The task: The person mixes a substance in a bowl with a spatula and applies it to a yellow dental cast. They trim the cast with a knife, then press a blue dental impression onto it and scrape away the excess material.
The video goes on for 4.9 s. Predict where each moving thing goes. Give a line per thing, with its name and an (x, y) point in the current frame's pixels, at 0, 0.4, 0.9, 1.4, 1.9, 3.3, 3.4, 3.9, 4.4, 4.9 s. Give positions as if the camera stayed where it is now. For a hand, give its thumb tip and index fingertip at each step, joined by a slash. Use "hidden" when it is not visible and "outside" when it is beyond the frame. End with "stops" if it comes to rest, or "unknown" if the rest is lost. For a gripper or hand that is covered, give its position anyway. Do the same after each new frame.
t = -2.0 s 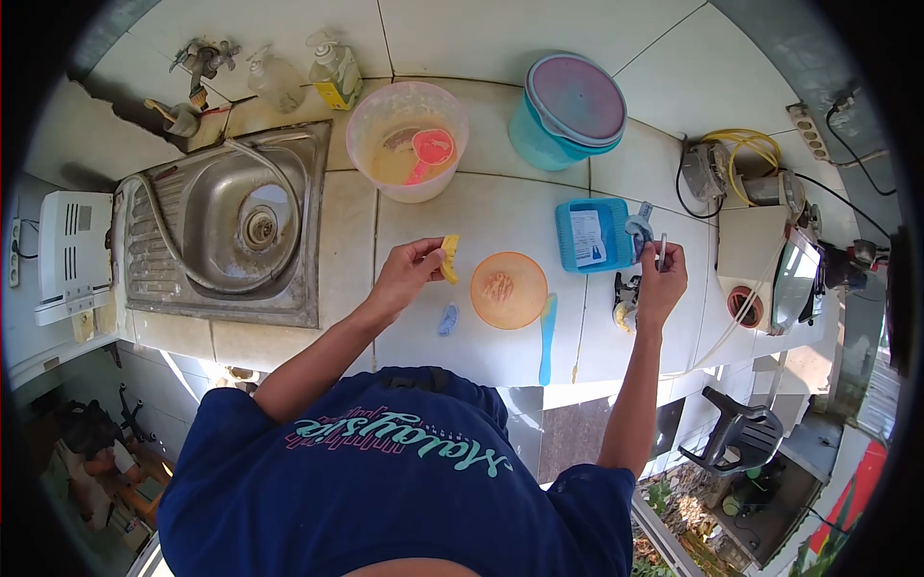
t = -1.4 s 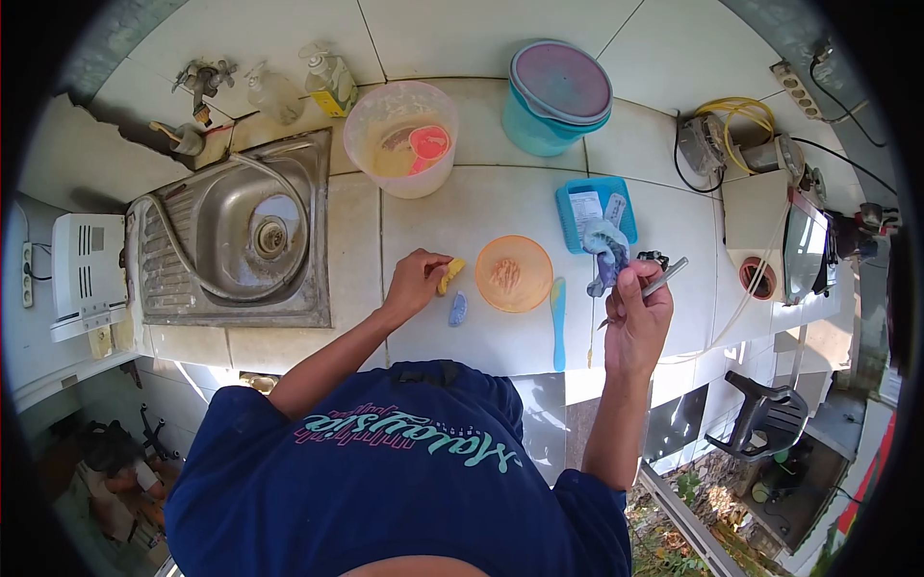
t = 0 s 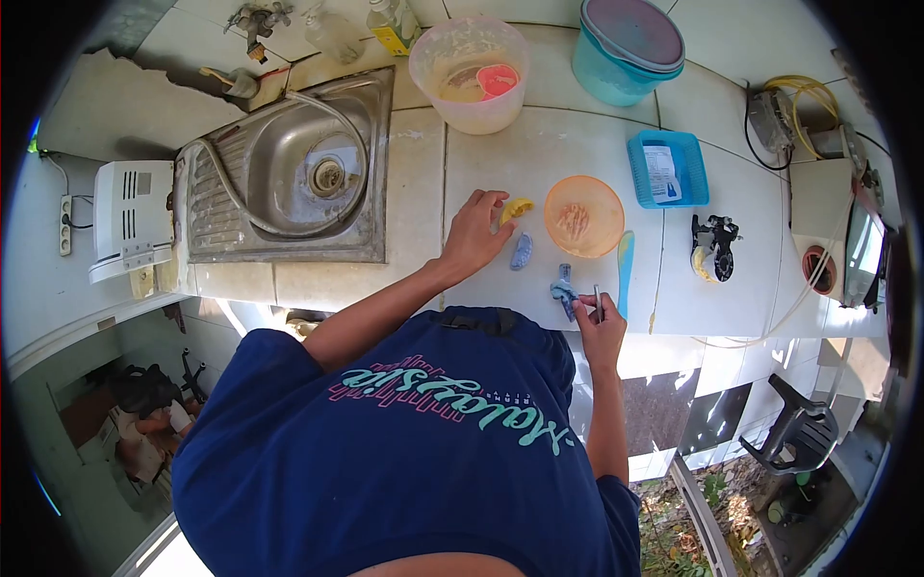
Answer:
yellow dental cast: (514, 209) (519, 206) (519, 206) (519, 206) (519, 206) (519, 209) (519, 206) (534, 226) (571, 260) (562, 287)
metal craft knife: (598, 301) (642, 326) (619, 298) (594, 295) (595, 297) (639, 299) (644, 300) (669, 313) (691, 335) (685, 350)
orange mixing bowl: (583, 216) (583, 216) (584, 233) (590, 241) (591, 241) (588, 214) stops
left hand: (508, 220)/(507, 198) (541, 215)/(539, 198) (542, 236)/(549, 205) (551, 247)/(566, 212) (552, 242)/(564, 212) (515, 193)/(515, 178) (512, 205)/(509, 192) (540, 234)/(548, 211) (576, 278)/(607, 228) (586, 286)/(611, 247)
right hand: (577, 302)/(584, 303) (659, 307)/(645, 288) (614, 292)/(615, 282) (592, 290)/(593, 290) (594, 291)/(592, 292) (651, 299)/(642, 293) (658, 299)/(647, 292) (689, 316)/(674, 305) (707, 351)/(703, 322) (686, 367)/(697, 339)

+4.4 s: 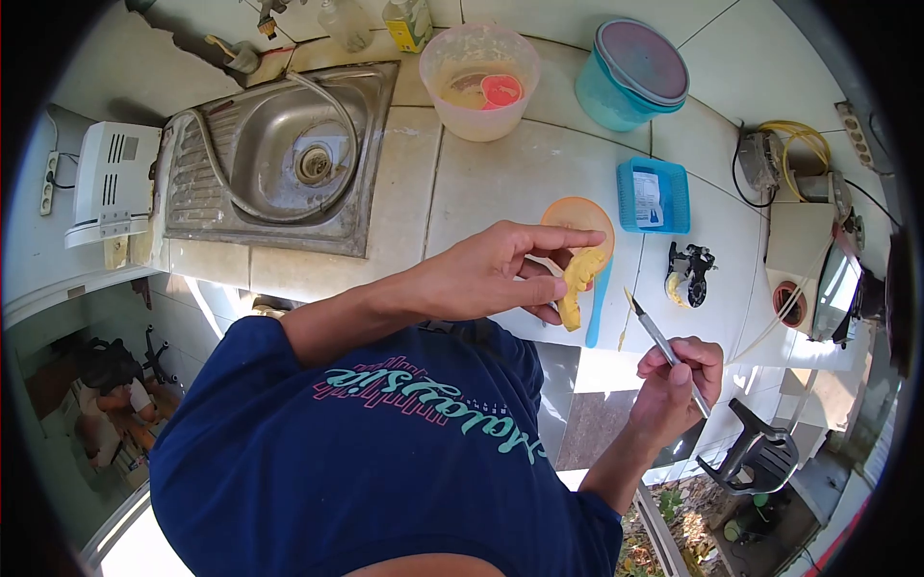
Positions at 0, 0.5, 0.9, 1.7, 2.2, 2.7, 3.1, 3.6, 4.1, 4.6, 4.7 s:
yellow dental cast: (579, 278) (580, 304) (580, 307) (575, 302) (573, 300) (564, 299) (562, 300) (560, 295) (568, 319) (565, 333) (564, 334)
metal craft knife: (670, 355) (665, 368) (660, 376) (656, 375) (659, 374) (652, 383) (649, 384) (650, 385) (644, 383) (635, 391) (631, 392)
left hand: (569, 294)/(600, 250) (584, 303)/(604, 268) (584, 300)/(602, 272) (581, 301)/(601, 269) (578, 300)/(597, 267) (576, 300)/(598, 263) (573, 302)/(595, 265) (572, 301)/(596, 266) (577, 309)/(597, 287) (578, 316)/(600, 290) (577, 315)/(600, 294)
right hand: (685, 370)/(680, 344) (666, 384)/(677, 359) (659, 390)/(671, 367) (657, 388)/(666, 366) (664, 390)/(671, 368) (645, 399)/(666, 379) (638, 399)/(660, 381) (641, 406)/(661, 384) (645, 407)/(664, 383) (625, 414)/(647, 387) (620, 415)/(645, 389)

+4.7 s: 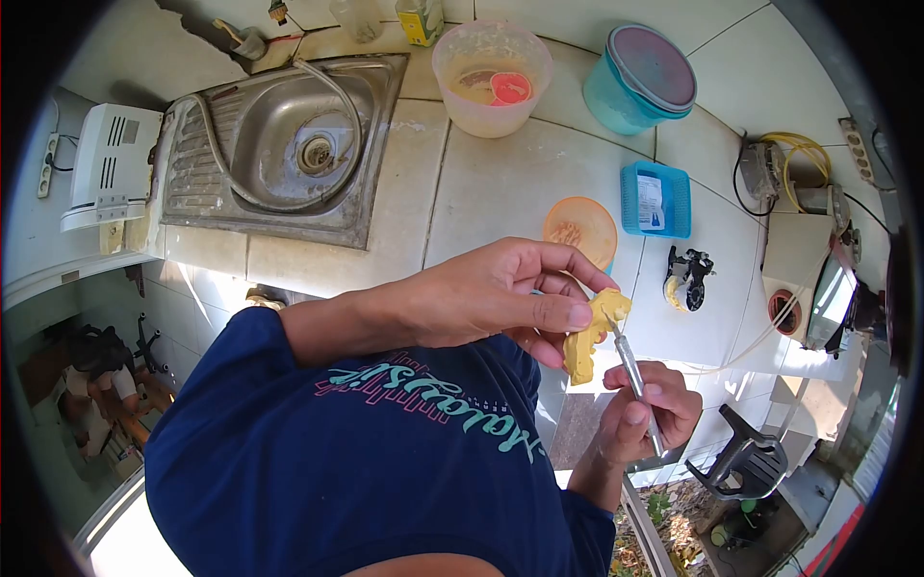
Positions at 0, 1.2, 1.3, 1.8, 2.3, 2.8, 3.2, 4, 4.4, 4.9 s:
yellow dental cast: (595, 325) (593, 312) (593, 312) (590, 308) (592, 304) (567, 270) (537, 263) (547, 278) (565, 293) (576, 310)
metal craft knife: (640, 388) (643, 390) (645, 390) (643, 385) (657, 386) (672, 316) (623, 275) stops
left hand: (593, 310)/(610, 292) (586, 302)/(608, 274) (587, 303)/(608, 273) (583, 310)/(607, 269) (579, 320)/(611, 259) (561, 274)/(582, 238) (533, 262)/(548, 240) (538, 274)/(553, 264) (554, 290)/(570, 278) (564, 296)/(570, 299)
right hand: (629, 410)/(653, 386) (631, 419)/(652, 403) (635, 419)/(655, 403) (633, 413)/(652, 400) (651, 416)/(672, 390) (674, 307)/(666, 304) (620, 287)/(631, 275) (635, 285)/(638, 282) (620, 290)/(617, 281) (592, 326)/(593, 290)

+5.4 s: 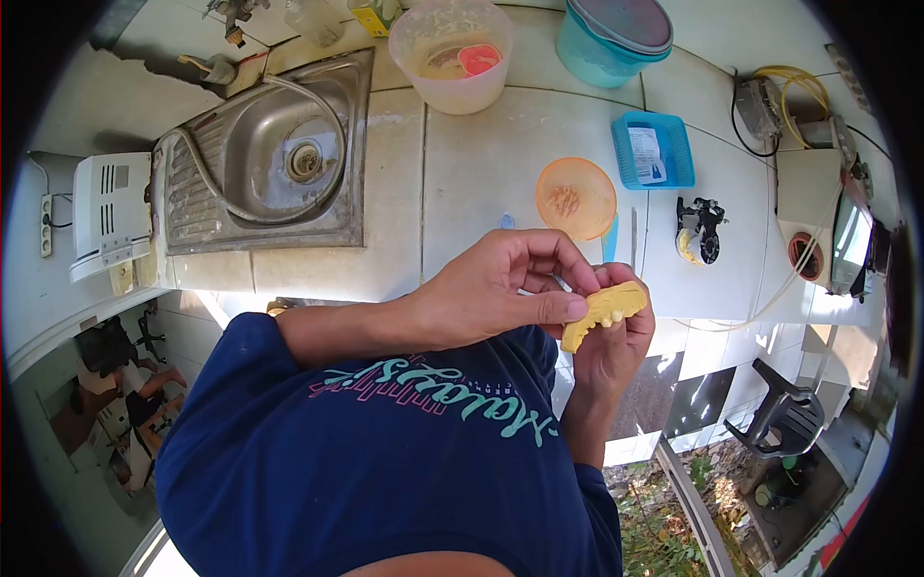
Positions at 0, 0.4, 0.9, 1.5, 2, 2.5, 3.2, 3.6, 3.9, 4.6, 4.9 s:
yellow dental cast: (603, 307) (606, 307) (577, 254) (600, 283) (645, 290) (646, 311) (625, 292) (620, 291) (607, 280) (570, 266) (570, 267)
blue dental impression tray: (551, 278) (551, 278) (551, 278) (551, 278) (551, 278) (560, 284) (570, 259) (574, 261) (536, 238) (505, 216) (498, 213)
left hand: (583, 306)/(592, 290) (580, 319)/(593, 283) (567, 278)/(583, 202) (582, 275)/(587, 270) (560, 270)/(562, 262) (535, 276)/(556, 267) (570, 278)/(578, 254) (568, 267)/(589, 246) (529, 246)/(555, 229) (498, 240)/(513, 206) (494, 226)/(507, 198)
right hand: (613, 320)/(609, 264) (635, 328)/(628, 261) (639, 254)/(640, 246) (614, 300)/(599, 249) (654, 311)/(653, 273) (654, 329)/(656, 295) (629, 310)/(638, 278) (619, 308)/(644, 283) (606, 289)/(625, 275) (571, 274)/(583, 262) (572, 278)/(586, 265)

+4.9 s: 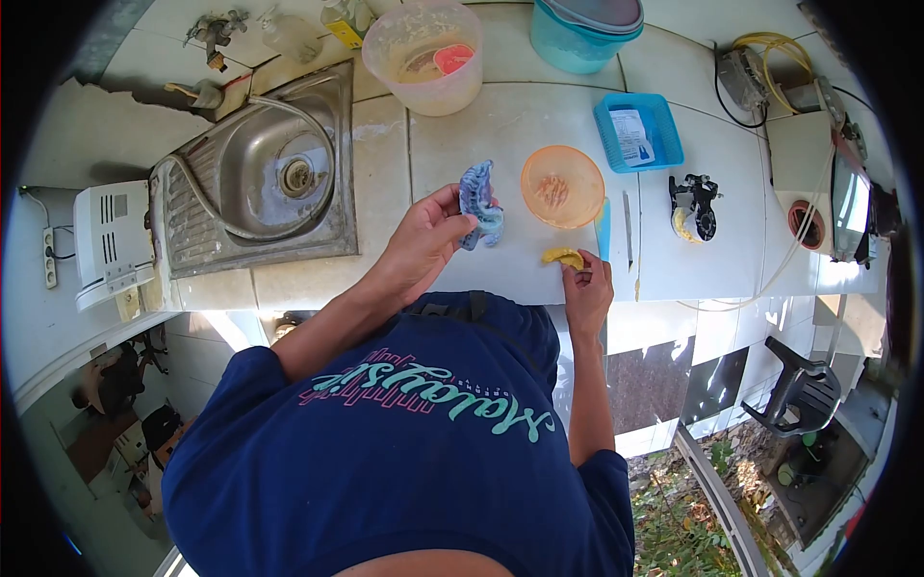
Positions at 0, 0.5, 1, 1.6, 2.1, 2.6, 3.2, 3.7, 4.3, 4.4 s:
metal craft knife: (628, 226) (628, 227) (657, 226) (583, 198) (578, 199) (612, 191) (658, 222) (689, 257) (684, 247) (678, 241)
blue dental impression tray: (479, 206) (469, 182) (489, 199) (504, 208) (512, 210) (510, 178) (513, 188) (528, 203) (532, 193) (529, 192)
left hand: (475, 219)/(488, 191) (475, 189)/(483, 179) (481, 193)/(499, 187) (495, 203)/(513, 201) (504, 206)/(522, 203) (494, 179)/(514, 173) (503, 206)/(520, 179) (519, 216)/(521, 186) (511, 212)/(522, 175) (510, 214)/(521, 176)
right hand: (567, 268)/(581, 253) (628, 248)/(637, 245) (648, 231)/(652, 230) (584, 224)/(586, 219) (580, 225)/(581, 221) (626, 218)/(627, 213) (678, 250)/(673, 241) (697, 288)/(692, 275) (717, 287)/(700, 266) (718, 284)/(699, 264)

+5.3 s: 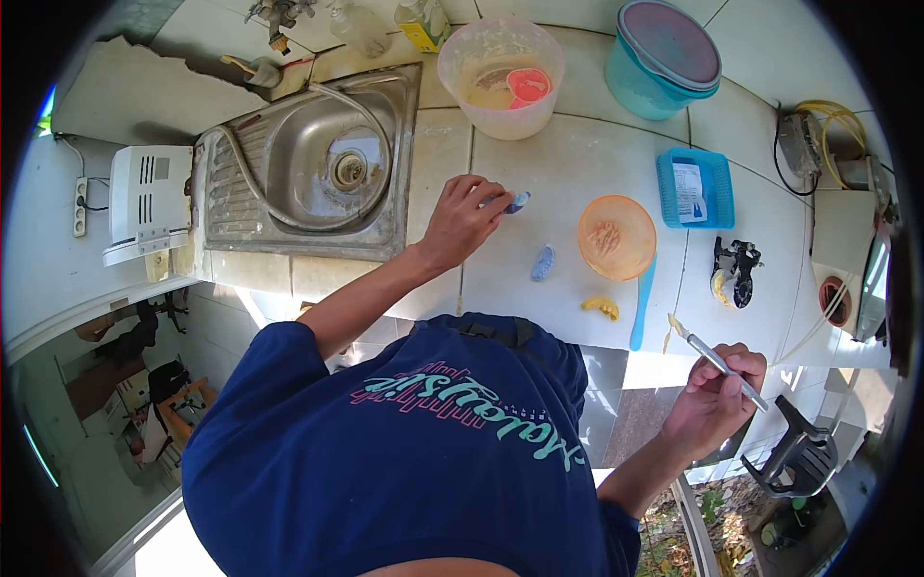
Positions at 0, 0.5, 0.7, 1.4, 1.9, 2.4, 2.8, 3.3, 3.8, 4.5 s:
metal craft knife: (719, 364) (713, 358) (717, 357) (695, 390) (667, 380) (655, 372) (653, 374) (664, 376) (677, 362) (684, 354)
blue dental impression tray: (514, 202) (497, 188) (537, 199) (578, 257) (576, 260) (571, 260) (568, 261) stops
left hand: (497, 217)/(509, 199) (493, 209)/(497, 189) (526, 218)/(530, 182) (562, 311)/(572, 231) (562, 316)/(570, 240) unknown
right hand: (736, 376)/(732, 358) (731, 369)/(725, 354) (738, 367)/(731, 348) (695, 409)/(723, 380) (658, 390)/(678, 364) (645, 382)/(661, 357) (645, 385)/(657, 363) (648, 383)/(666, 362) (662, 360)/(685, 345) (700, 372)/(713, 340)

